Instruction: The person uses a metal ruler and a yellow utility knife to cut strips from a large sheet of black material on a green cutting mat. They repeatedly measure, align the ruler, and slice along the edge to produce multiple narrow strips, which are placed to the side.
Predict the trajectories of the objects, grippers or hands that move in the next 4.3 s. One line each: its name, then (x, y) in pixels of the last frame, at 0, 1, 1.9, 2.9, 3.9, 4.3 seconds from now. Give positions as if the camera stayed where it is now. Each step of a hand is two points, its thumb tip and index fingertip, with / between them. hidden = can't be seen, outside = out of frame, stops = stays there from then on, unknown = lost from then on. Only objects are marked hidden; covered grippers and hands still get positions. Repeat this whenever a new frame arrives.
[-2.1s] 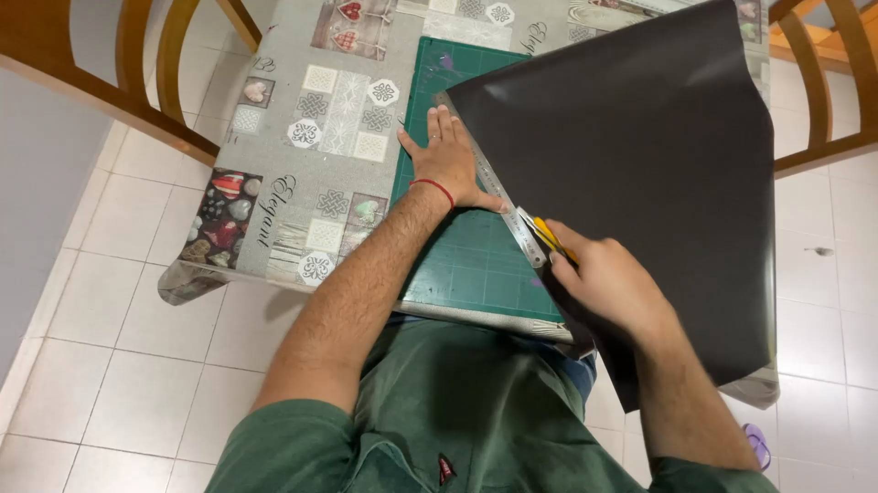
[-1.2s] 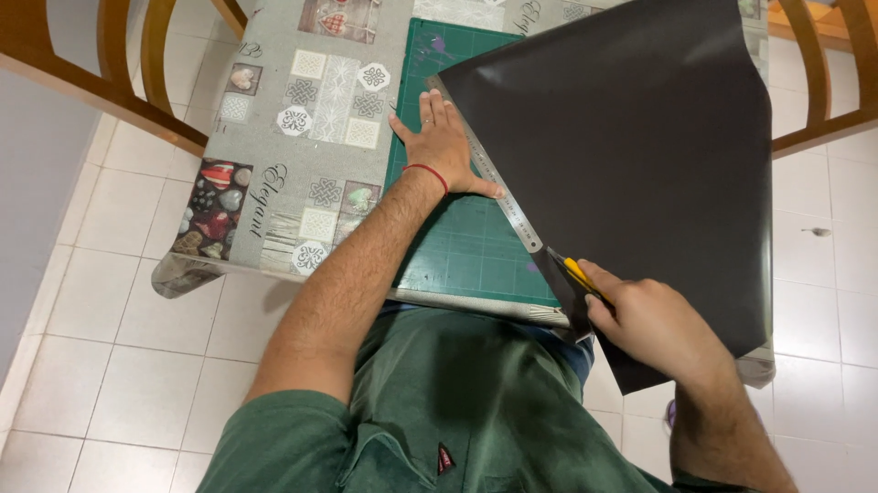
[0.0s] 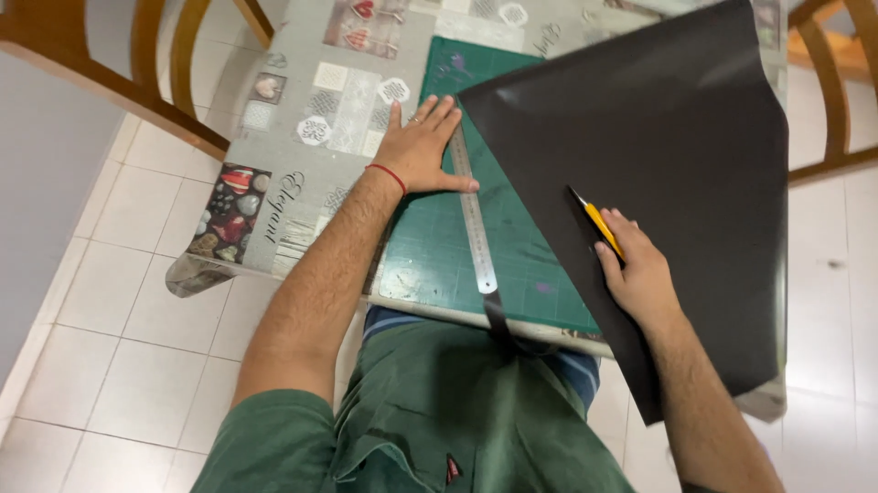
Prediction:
metal ruler: (469, 199) (463, 176) (451, 148) (439, 132) stops
yellow utility knife: (599, 225) (637, 208) stops
narrow black strip: (492, 304) (508, 272) (515, 236) (656, 272) (389, 116) (355, 99)
left hand: (481, 189)/(458, 113) (469, 157)/(429, 88) (443, 120)/(397, 78) (457, 121)/(459, 124) (301, 274)/(302, 299) (333, 234)/(321, 212)
right hand: (599, 244)/(602, 211) (522, 285)/(532, 286) (554, 290)/(556, 277) (700, 287)/(731, 251) (483, 10)/outside (431, 61)/(424, 18)

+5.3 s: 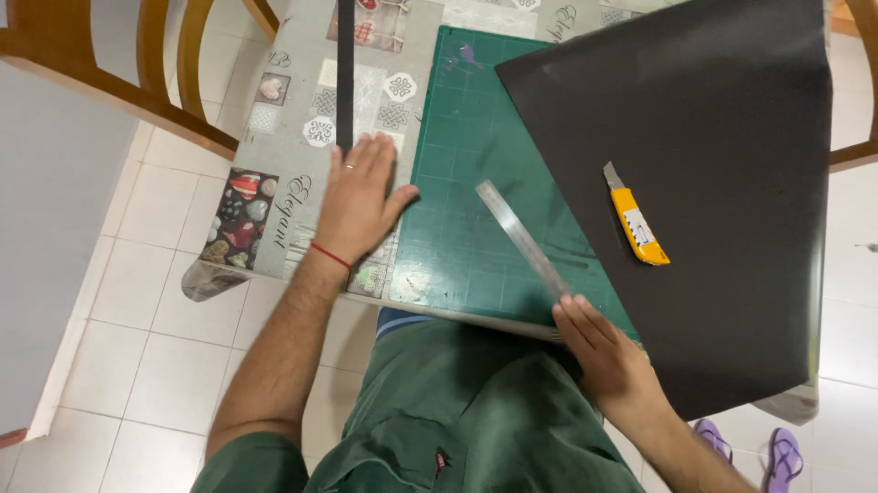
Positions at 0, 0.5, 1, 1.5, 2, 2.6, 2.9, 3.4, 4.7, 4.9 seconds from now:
metal ruler: (531, 249) (666, 240) (637, 179) (632, 176) (530, 168) (518, 189) (518, 193) (515, 186) (509, 182) (509, 181)
large black sheet: (693, 185) (693, 185) (699, 185) (678, 219) (670, 200) stops
narrow black strip: (344, 96) (351, 119) stops
left hand: (419, 186)/(393, 137) (545, 212)/(530, 157) (590, 212)/(548, 126) (556, 247)/(518, 156) (531, 224)/(508, 169) (539, 180)/(524, 122) (558, 145)/(564, 108) (537, 123)/(529, 90) (496, 141)/(463, 90) (495, 138)/(460, 87)
right hand: (605, 348)/(560, 308) (683, 311)/(695, 301) (628, 246)/(662, 246) (652, 221)/(686, 195) (555, 218)/(551, 189) (528, 233)/(531, 196) (529, 230)/(532, 198) (530, 224)/(523, 190) (519, 211)/(521, 182) (519, 209)/(520, 180)

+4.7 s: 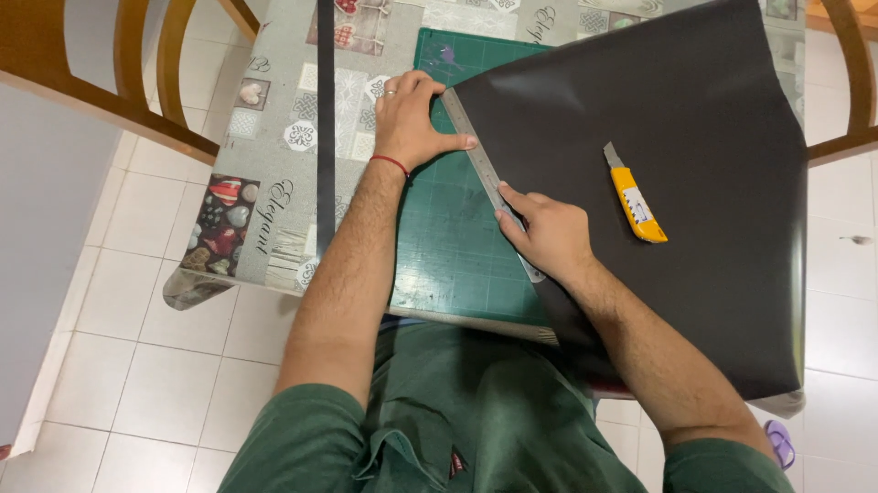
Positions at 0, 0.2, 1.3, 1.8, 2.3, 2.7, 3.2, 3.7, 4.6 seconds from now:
left hand: (478, 144)/(444, 94) (477, 141)/(440, 91) (458, 92)/(448, 76) (456, 88)/(453, 75) (453, 86)/(452, 73) (469, 85)/(451, 70) (465, 87)/(451, 71) (465, 91)/(450, 82) (500, 182)/(456, 86)
right hand: (502, 214)/(503, 184) (502, 212)/(502, 182) (504, 209)/(507, 181) (501, 211)/(509, 182) (500, 208)/(504, 180) (498, 207)/(502, 178) (499, 206)/(502, 178) (501, 206)/(501, 178) (526, 265)/(505, 197)

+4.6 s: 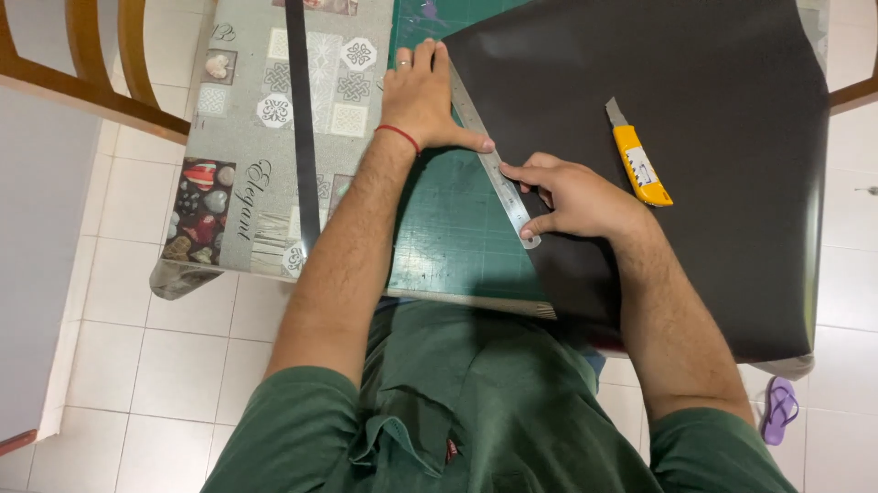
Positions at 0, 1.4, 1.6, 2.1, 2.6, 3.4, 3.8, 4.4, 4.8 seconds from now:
yellow utility knife: (638, 160) (476, 65) (471, 64) (463, 63) (457, 67) (486, 125) (499, 157) (530, 220) (547, 252)
left hand: (493, 151)/(441, 45) (503, 181)/(446, 66) stops
right hand: (524, 240)/(499, 168) (476, 73)/(478, 34) (473, 74)/(471, 35) (466, 74)/(463, 34) (468, 77)/(459, 43) (494, 134)/(488, 97) (508, 174)/(504, 133) (539, 242)/(535, 196) (560, 285)/(554, 240)

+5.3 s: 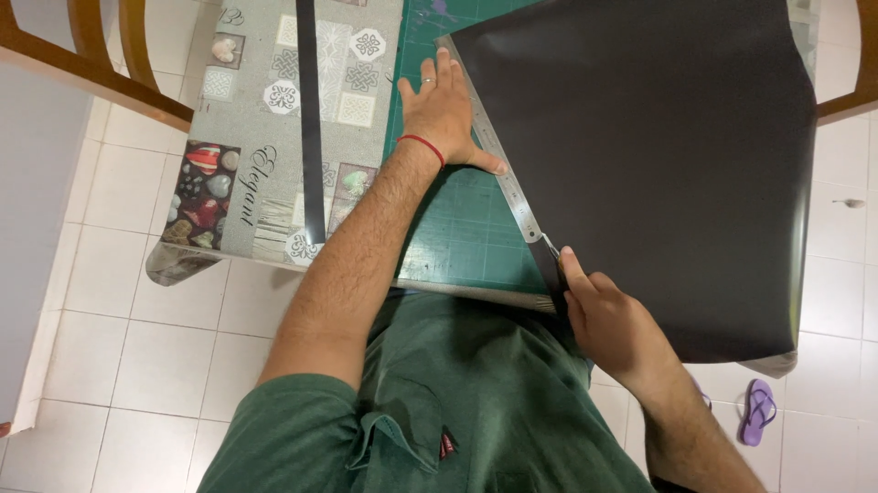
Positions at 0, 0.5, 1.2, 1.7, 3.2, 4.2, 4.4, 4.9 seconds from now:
yellow utility knife: (561, 264) (568, 180) (475, 56) (470, 60) (544, 219) (593, 258) (567, 237) (533, 222)
left hand: (506, 177)/(452, 61) (507, 179)/(453, 61) (507, 175)/(454, 60) (507, 174)/(455, 60) (507, 176)/(452, 60) (503, 175)/(450, 61) (504, 172)/(450, 60) (484, 96)/(448, 56)
right hand: (571, 298)/(566, 253) (565, 204)/(563, 148) (478, 70)/(473, 36) (479, 77)/(467, 48) (557, 252)/(548, 207) (597, 286)/(599, 244) (547, 249)/(571, 252) (532, 245)/(551, 245)

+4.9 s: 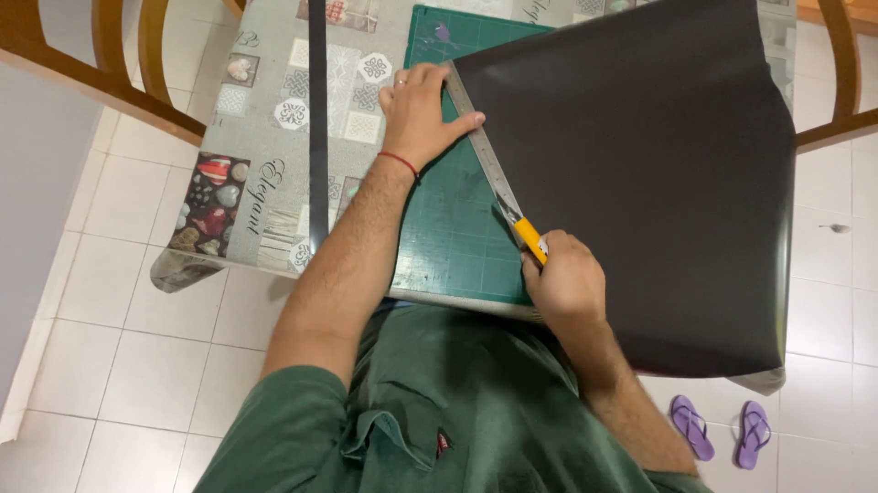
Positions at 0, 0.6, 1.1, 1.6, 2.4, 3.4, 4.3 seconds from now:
metal ruler: (486, 156) (487, 155) (487, 155) (487, 142) (459, 127) (497, 148) (557, 177)
yellow utility knife: (530, 237) (576, 227) (579, 224) (580, 228) (556, 198) (584, 99) (602, 251)
large black sheet: (645, 178) (645, 178) (645, 178) (645, 178) (643, 160) (642, 122) (642, 122)
left hand: (483, 117)/(450, 80) (524, 251)/(518, 236) (543, 243)/(540, 253) (529, 218)/(531, 208) (486, 188)/(489, 179) (533, 289)/(526, 276) (532, 247)/(518, 176)
right hand: (528, 259)/(546, 259) (549, 264)/(563, 251) (552, 262)/(568, 246) (550, 262)/(569, 250) (540, 219)/(571, 210) (541, 125)/(565, 134) (574, 262)/(581, 230)

